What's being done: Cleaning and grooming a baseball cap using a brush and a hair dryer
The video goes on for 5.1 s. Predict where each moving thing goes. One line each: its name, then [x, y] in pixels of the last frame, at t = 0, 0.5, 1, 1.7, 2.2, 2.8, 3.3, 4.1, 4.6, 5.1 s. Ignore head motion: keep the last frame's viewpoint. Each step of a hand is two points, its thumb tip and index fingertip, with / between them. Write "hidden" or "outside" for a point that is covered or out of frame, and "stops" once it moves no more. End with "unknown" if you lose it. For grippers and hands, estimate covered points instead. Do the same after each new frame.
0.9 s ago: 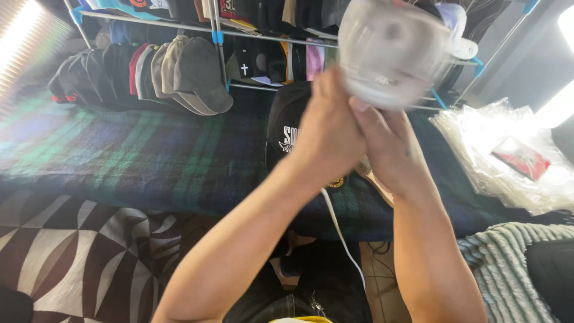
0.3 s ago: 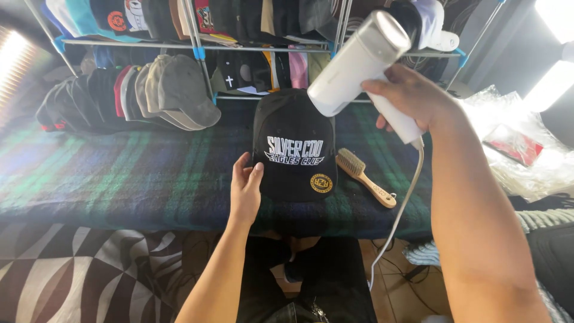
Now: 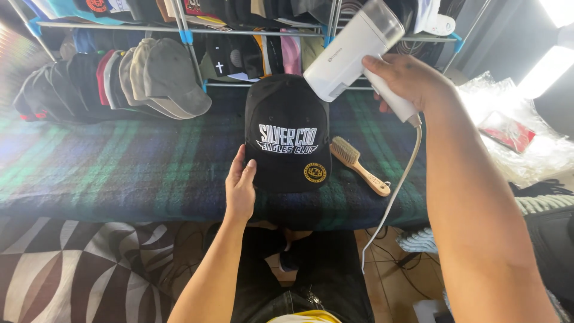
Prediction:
white handheld steamer/dryer: [354, 52] [370, 104] [372, 134] [368, 111] [371, 96] [364, 107] [373, 134] [380, 87] [301, 54] [222, 127]
black baseball cap with white lettering: [287, 134] [287, 134] [282, 134] [286, 133] [286, 134] [285, 134] [285, 133] [287, 134] [289, 133] [288, 109]
left hand: [250, 162]/[241, 145] [249, 163]/[240, 145] [247, 168]/[232, 155] [271, 172]/[269, 169] [269, 172]/[264, 164] [271, 170]/[267, 165] [267, 174]/[266, 165] [270, 175]/[269, 169] [276, 174]/[277, 163] [264, 171]/[275, 161]
right hand: [361, 60]/[370, 75] [379, 115]/[368, 131] [378, 148]/[368, 163] [376, 120]/[368, 134] [377, 115]/[373, 132] [372, 113]/[368, 134] [377, 152]/[367, 164] [369, 103]/[375, 115] [309, 78]/[323, 77] [247, 154]/[263, 130]

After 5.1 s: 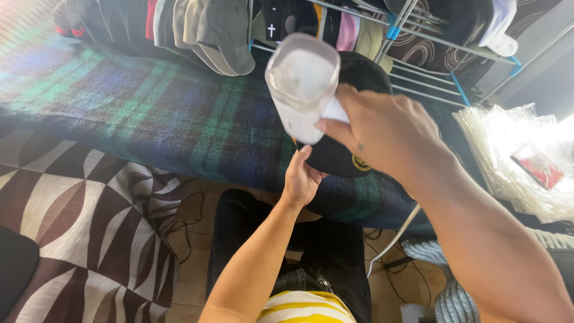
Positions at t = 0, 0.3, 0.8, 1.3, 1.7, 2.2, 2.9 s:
white handheld steamer/dryer: [303, 90] [315, 109] [327, 123] [411, 139] [394, 140] [320, 114] [419, 134]
black baseball cap with white lettering: [354, 90] [355, 102] [363, 107] [348, 113] [348, 111] [361, 106] [348, 111]
left hand: [309, 147]/[320, 139] [271, 141]/[312, 130] [265, 141]/[310, 132] [278, 137]/[316, 124] [280, 138]/[317, 125] [268, 139]/[315, 130] [288, 136]/[320, 125]
right hand: [323, 125]/[341, 105] [327, 137]/[347, 120] [338, 151]/[355, 136] [425, 162]/[422, 147] [408, 166]/[401, 155] [331, 142]/[342, 126] [435, 163]/[435, 163]

